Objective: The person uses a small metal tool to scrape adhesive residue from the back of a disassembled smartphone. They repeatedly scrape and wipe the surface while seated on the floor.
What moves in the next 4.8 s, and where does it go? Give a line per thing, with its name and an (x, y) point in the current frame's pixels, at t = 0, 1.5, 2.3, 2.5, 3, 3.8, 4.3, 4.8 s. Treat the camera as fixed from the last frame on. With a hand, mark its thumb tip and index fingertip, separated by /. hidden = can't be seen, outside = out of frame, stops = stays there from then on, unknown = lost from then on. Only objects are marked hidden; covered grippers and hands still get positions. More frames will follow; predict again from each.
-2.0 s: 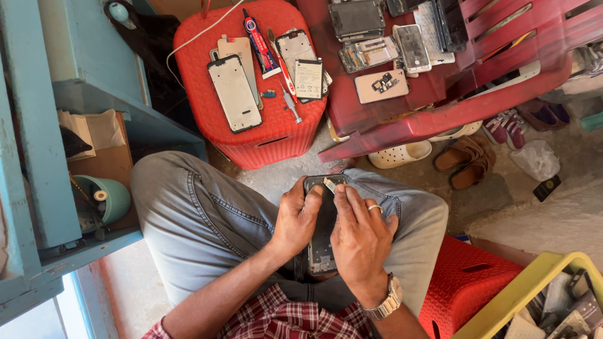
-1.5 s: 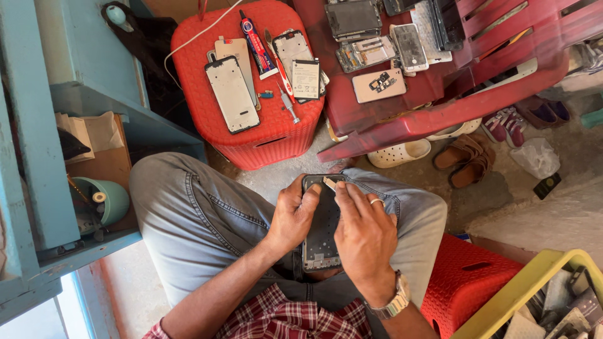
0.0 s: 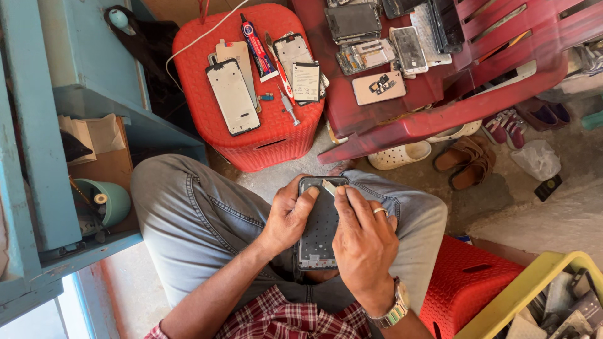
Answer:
black disassembled smartphone frame: (323, 223) (323, 227) (323, 227) (324, 227) (325, 227) (329, 224) (331, 218) (336, 214)
right hand: (345, 212)/(341, 188) (340, 207)/(339, 188) (340, 207)/(340, 189) (340, 208)/(340, 189) (338, 208)/(338, 190) (335, 212)/(334, 194) (332, 211)/(332, 194) (329, 211)/(331, 193)

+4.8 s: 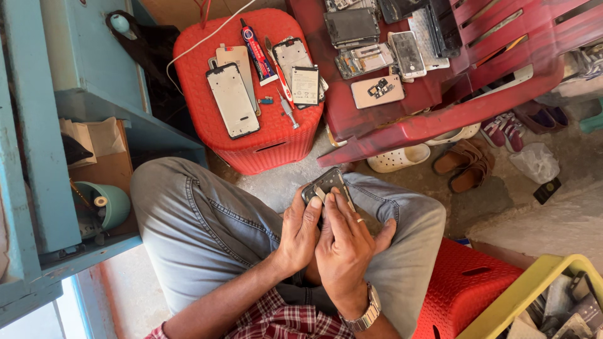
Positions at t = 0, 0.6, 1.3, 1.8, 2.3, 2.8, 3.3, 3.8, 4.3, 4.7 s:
black disassembled smartphone frame: (334, 217) (336, 215) (337, 214) (338, 215) (339, 219) (330, 227) (327, 232) (326, 233) (323, 237) (322, 239)
small metal scraper blade: (322, 196) (321, 194) (322, 194) (324, 195) (325, 195) (367, 199) (354, 201) (357, 200) (347, 191) (347, 191)
right hand: (328, 213)/(330, 196) (328, 212)/(330, 196) (330, 216)/(329, 195) (332, 214)/(330, 195) (336, 220)/(333, 193) (368, 214)/(373, 191) (355, 214)/(358, 192) (361, 208)/(361, 193) (355, 203)/(349, 185) (354, 202)/(350, 188)

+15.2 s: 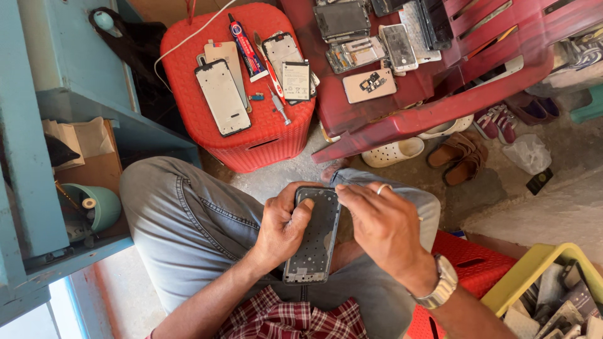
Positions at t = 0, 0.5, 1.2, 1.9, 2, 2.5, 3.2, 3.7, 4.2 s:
small metal scraper blade: (336, 187) (336, 190) (334, 188) (333, 187) (334, 188) (337, 194) (335, 192) (337, 194) (342, 200)
right hand: (352, 203)/(342, 190) (353, 207)/(342, 188) (351, 205)/(340, 186) (350, 210)/(340, 185) (349, 216)/(340, 184) (346, 202)/(341, 187) (355, 212)/(342, 188) (353, 204)/(343, 191) (354, 209)/(345, 193)

